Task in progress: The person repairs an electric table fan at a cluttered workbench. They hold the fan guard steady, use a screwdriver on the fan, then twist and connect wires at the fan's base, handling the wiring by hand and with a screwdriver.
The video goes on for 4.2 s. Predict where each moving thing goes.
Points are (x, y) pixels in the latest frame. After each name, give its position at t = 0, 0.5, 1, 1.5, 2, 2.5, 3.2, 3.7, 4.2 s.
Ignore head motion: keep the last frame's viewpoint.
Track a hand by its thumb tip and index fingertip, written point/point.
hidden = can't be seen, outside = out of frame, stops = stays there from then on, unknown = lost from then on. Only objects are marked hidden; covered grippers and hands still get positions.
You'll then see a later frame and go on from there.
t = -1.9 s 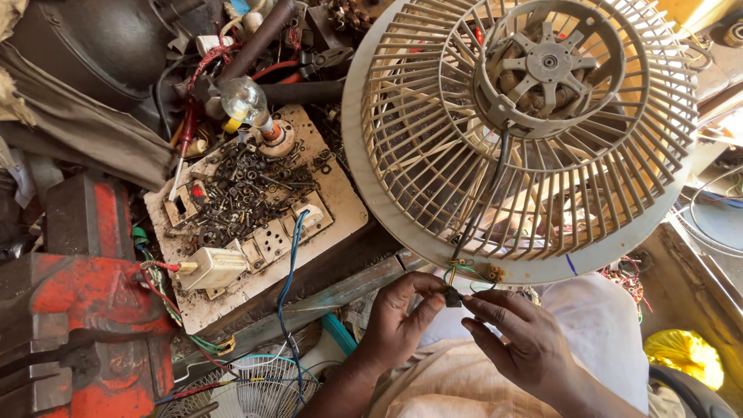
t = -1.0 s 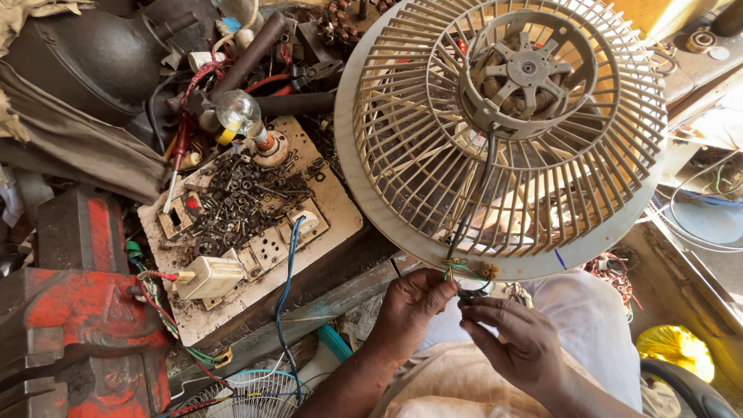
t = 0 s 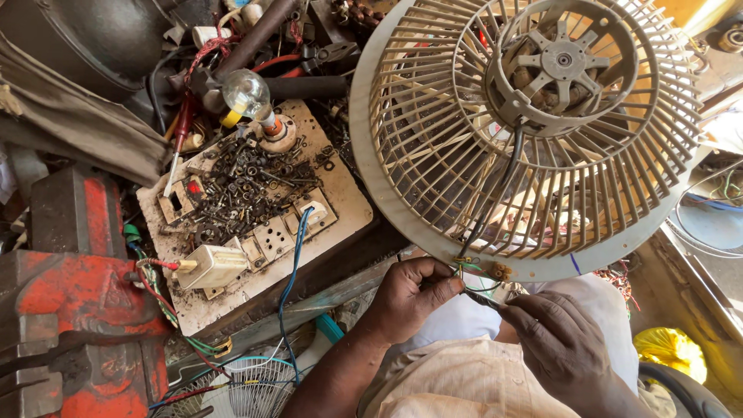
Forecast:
bundle of thin green and yellow fan wires: (467, 274) (411, 247) (461, 267) (475, 272) (482, 279) stops
strip of black insulating tape: (484, 301) (483, 292) (482, 284) (500, 292) (497, 307) (491, 311) (500, 305) stops
left hand: (458, 287)/(460, 287) (405, 240)/(411, 250) (458, 277)/(465, 281) (474, 291)/(480, 289) (477, 298)/(485, 296) (477, 300)/(486, 301) (476, 298)/(481, 299) (478, 296)/(483, 296) (471, 299)/(478, 296)
right hand: (520, 327)/(509, 303) (584, 360)/(584, 347) (576, 328)/(566, 305) (517, 327)/(523, 294) (505, 324)/(507, 307) (512, 319)/(491, 316) (509, 320)/(516, 304) (507, 327)/(512, 314) (506, 323)/(512, 317)

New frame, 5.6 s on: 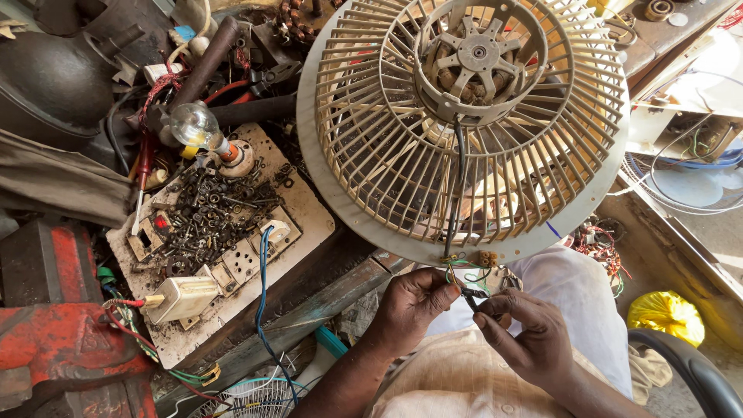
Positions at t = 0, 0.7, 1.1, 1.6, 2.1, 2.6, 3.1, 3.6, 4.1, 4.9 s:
table fan head with beige grille: (464, 104) (464, 104) (464, 104) (462, 106) (462, 102) (462, 102) (462, 102) (462, 102) (468, 93) (470, 77)
bundle of thin green and yellow fan wires: (457, 272) (457, 274) (457, 273) (442, 271) (465, 264) (479, 266) (479, 268) (478, 270) (463, 251) (462, 223)
strip of black insulating tape: (474, 297) (474, 301) (474, 305) (479, 296) (484, 287) (502, 292) (499, 306) (494, 297) (481, 276) (476, 241)
left hand: (454, 291)/(461, 290) (454, 294)/(460, 292) (451, 291)/(459, 294) (422, 276)/(430, 289) (458, 283)/(467, 284) (472, 285)/(480, 281) (477, 292)/(479, 286) (476, 291)/(484, 288) (464, 270)/(469, 269) (465, 235)/(469, 237)
right hand: (479, 319)/(486, 316) (481, 317)/(489, 314) (481, 322)/(487, 317) (523, 311)/(526, 305) (515, 308)/(503, 291) (517, 301)/(512, 287) (506, 296)/(501, 302) (510, 307)/(506, 287) (501, 298)/(489, 270) (485, 247)/(484, 249)

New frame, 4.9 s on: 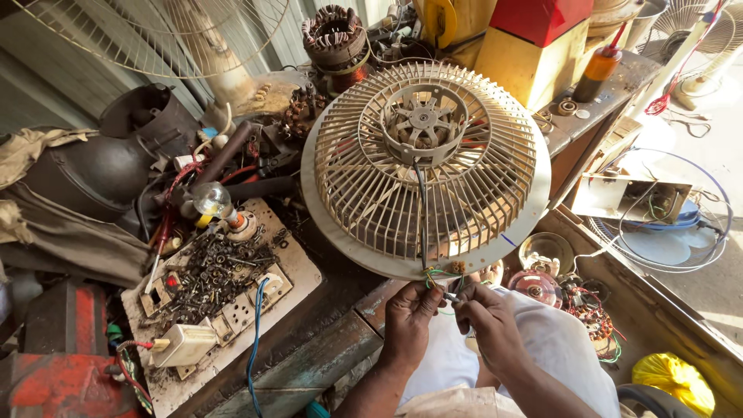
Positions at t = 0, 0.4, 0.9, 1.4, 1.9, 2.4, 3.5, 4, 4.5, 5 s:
bundle of thin green and yellow fan wires: (437, 281) (441, 280) (448, 271) (446, 267) (444, 271) (449, 275) (449, 280) (450, 285) (449, 280) (452, 279)
strip of black insulating tape: (450, 297) hidden hidden hidden hidden (460, 285) (455, 292) (457, 297) stops
left hand: (439, 291)/(444, 293) (441, 284)/(445, 284) (445, 268)/(450, 265) (444, 263)/(449, 266) (441, 272)/(450, 273) (446, 289)/(457, 282) (445, 294)/(447, 297) (442, 298)/(446, 298) (448, 285)/(453, 289) (452, 281)/(457, 285)
right hand: (460, 302)/(459, 305) (491, 282)/(485, 275) (491, 228)/(501, 210) (494, 247)/(512, 228) (467, 268)/(451, 276) (462, 298)/(458, 287) (467, 298)/(459, 282) (466, 297)/(458, 303) (459, 303)/(460, 290) (458, 320)/(450, 301)

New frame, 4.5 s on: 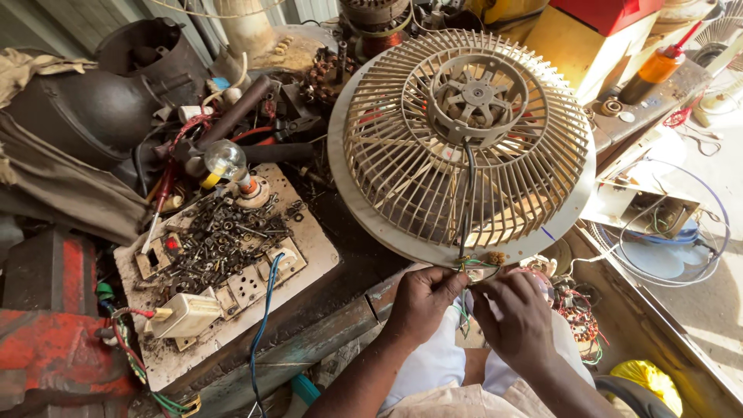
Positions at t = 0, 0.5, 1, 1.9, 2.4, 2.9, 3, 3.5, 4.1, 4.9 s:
strip of black insulating tape: (470, 293) (471, 294) (474, 295) (470, 301) (474, 311) (475, 322) (476, 321) (491, 340) (498, 360) hidden
left hand: (466, 279)/(469, 283) (470, 275)/(473, 279) (466, 276)/(471, 283) (463, 275)/(470, 284) (464, 275)/(471, 283) (464, 273)/(464, 287) (462, 273)/(465, 285) (462, 271)/(466, 283) (462, 271)/(462, 285) (450, 266)/(450, 279)
right hand: (475, 299)/(479, 286) (471, 316)/(469, 297) (490, 304)/(467, 309) (468, 317)/(477, 320) (483, 331)/(491, 331) (478, 349)/(490, 351) (482, 343)/(491, 343) (501, 367)/(508, 361) (507, 384)/(515, 379) (518, 359)/(523, 341)

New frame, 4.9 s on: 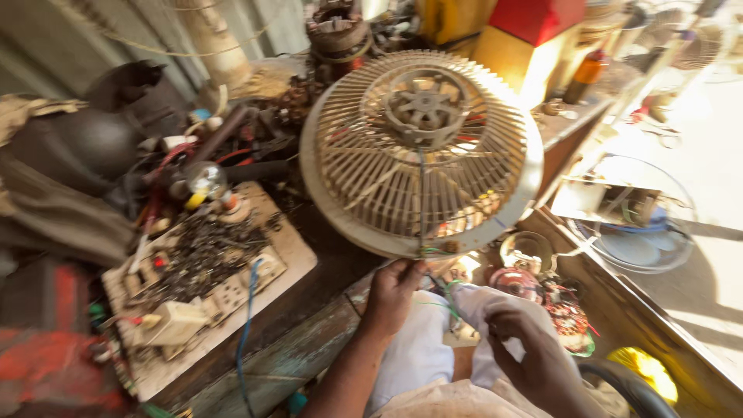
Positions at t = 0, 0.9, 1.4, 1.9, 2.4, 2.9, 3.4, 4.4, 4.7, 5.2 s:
left hand: (424, 263)/(426, 276) (470, 348)/(473, 334) (478, 357)/(478, 343) (462, 349)/(460, 340) (462, 359)/(470, 345) (419, 289)/(414, 273) (436, 282)/(444, 273) (436, 278)/(449, 273) (439, 279)/(442, 277) (443, 275)/(447, 287)
right hand: (494, 345)/(496, 327) (490, 372)/(488, 360) (487, 358)/(480, 339) (477, 371)/(479, 331) (527, 364)/(529, 349) (566, 320)/(545, 317) (451, 300)/(442, 309) (454, 309)/(456, 302) (463, 308)/(466, 293) (444, 330)/(438, 308)

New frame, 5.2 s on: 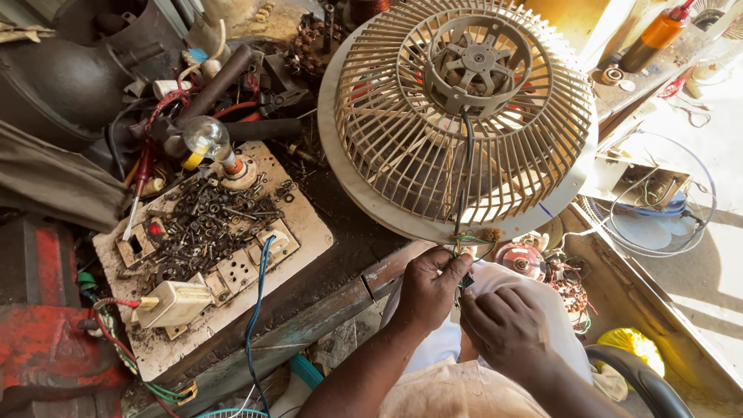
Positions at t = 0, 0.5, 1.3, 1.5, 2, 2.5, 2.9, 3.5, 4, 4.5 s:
strip of black insulating tape: (466, 283) (484, 271) (469, 276) (490, 267) (477, 271) (475, 273) (506, 256) (498, 293) (478, 273) (475, 278)
left hand: (468, 258)/(470, 270) (467, 259)/(462, 272) (467, 256)/(469, 268) (468, 261)/(463, 268) (468, 260)/(469, 272) (466, 256)/(469, 273) (468, 262)/(466, 273) (459, 271)/(463, 272) (452, 272)/(455, 268) (466, 262)/(465, 267)
right hand: (465, 316)/(461, 294) (508, 277)/(508, 263) (479, 293)/(476, 285) (513, 277)/(512, 270) (508, 293)/(509, 287) (495, 312)/(492, 301) (537, 255)/(538, 250) (538, 334)/(538, 314) (506, 289)/(501, 271) (488, 302)/(487, 294)

